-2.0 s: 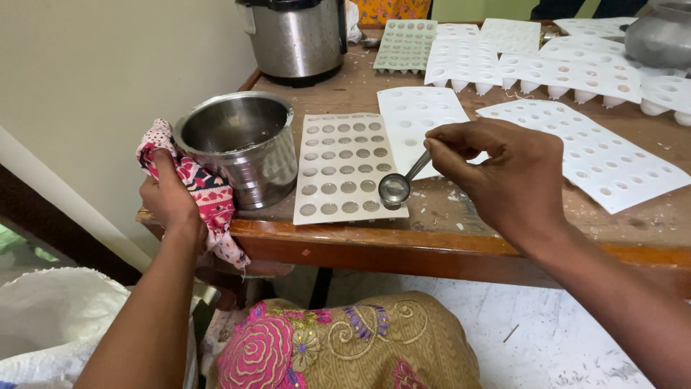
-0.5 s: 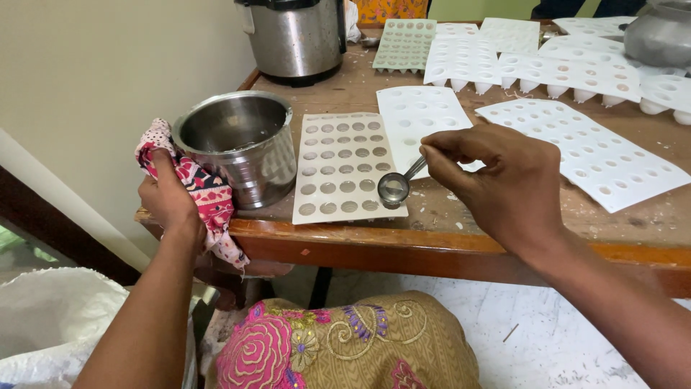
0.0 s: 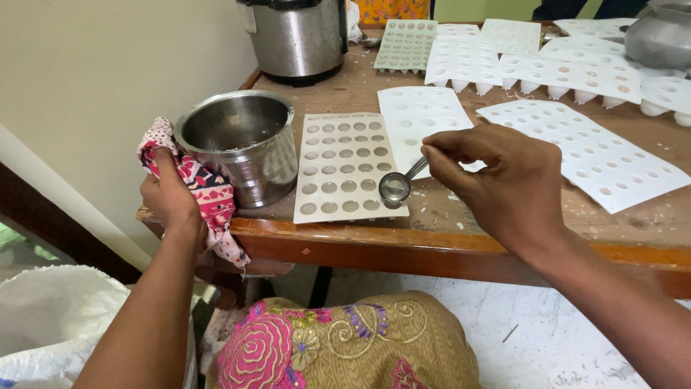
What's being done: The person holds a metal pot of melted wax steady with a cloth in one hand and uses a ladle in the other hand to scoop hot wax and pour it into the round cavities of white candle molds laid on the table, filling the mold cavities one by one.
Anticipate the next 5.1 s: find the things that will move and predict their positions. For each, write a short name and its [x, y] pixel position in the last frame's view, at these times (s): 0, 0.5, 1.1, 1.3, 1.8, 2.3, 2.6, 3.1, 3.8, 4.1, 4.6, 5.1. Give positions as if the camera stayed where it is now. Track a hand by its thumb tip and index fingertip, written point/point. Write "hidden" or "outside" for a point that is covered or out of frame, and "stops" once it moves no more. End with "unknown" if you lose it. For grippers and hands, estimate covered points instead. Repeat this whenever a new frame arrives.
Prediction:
small metal ladle: [404, 179] [403, 180] [403, 180] [403, 179] [405, 179] [409, 167] [407, 136] [393, 124] [398, 128] [398, 129] [395, 136] [391, 144]
left hand: [157, 147]/[181, 159] [157, 146]/[181, 158] [157, 147]/[182, 159] [157, 145]/[181, 159] [159, 147]/[181, 158] [157, 147]/[181, 164] [158, 146]/[181, 165] [153, 152]/[176, 175] [149, 149]/[176, 161] [149, 149]/[175, 159] [146, 150]/[173, 166] [141, 153]/[166, 160]
right hand: [429, 151]/[432, 138] [427, 155]/[429, 143] [426, 152]/[428, 140] [425, 155]/[426, 144] [434, 144]/[438, 131] [470, 94]/[475, 94] [474, 40]/[476, 48] [437, 56]/[441, 55] [424, 95]/[426, 87] [417, 105]/[419, 96] [408, 146]/[411, 133] [398, 207]/[394, 180]

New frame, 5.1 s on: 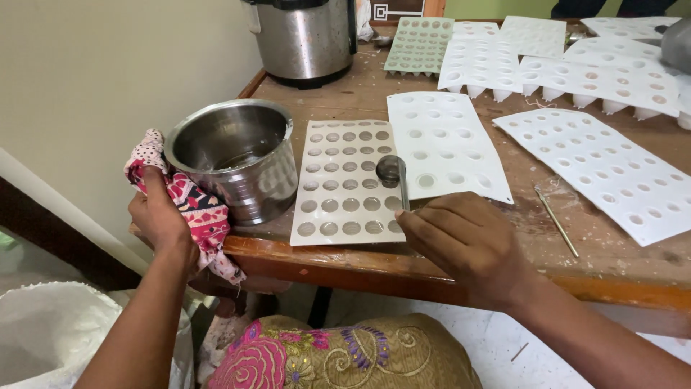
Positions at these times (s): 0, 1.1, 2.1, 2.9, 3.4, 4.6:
small metal ladle: [399, 173] [283, 71] [225, 113] [278, 95] [302, 97] [401, 152]
left hand: [144, 167]/[171, 173] [157, 163]/[181, 188] [159, 161]/[180, 185] [158, 159]/[180, 188] [161, 161]/[181, 193] [161, 153]/[183, 184]
right hand: [405, 238]/[403, 212] outside/[358, 3] [210, 42]/[216, 40] outside outside [435, 90]/[440, 85]

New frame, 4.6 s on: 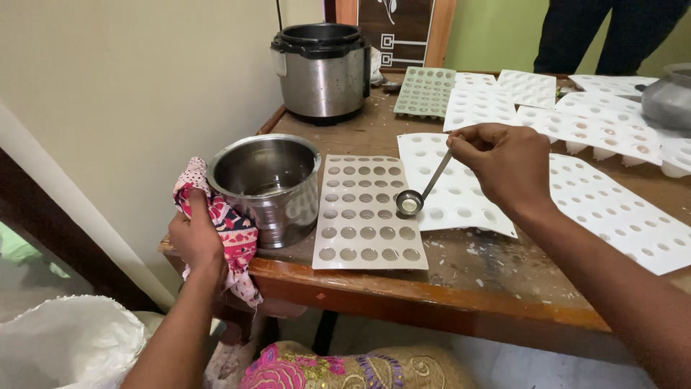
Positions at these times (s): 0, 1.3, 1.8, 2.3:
small metal ladle: [420, 197] [422, 180] [420, 178] [415, 186]
left hand: [196, 188]/[210, 216] [197, 172]/[206, 195] [201, 171]/[214, 203] [196, 175]/[210, 207]
right hand: [453, 144]/[457, 140] [448, 137]/[455, 130] [432, 137]/[434, 130] [433, 137]/[438, 131]

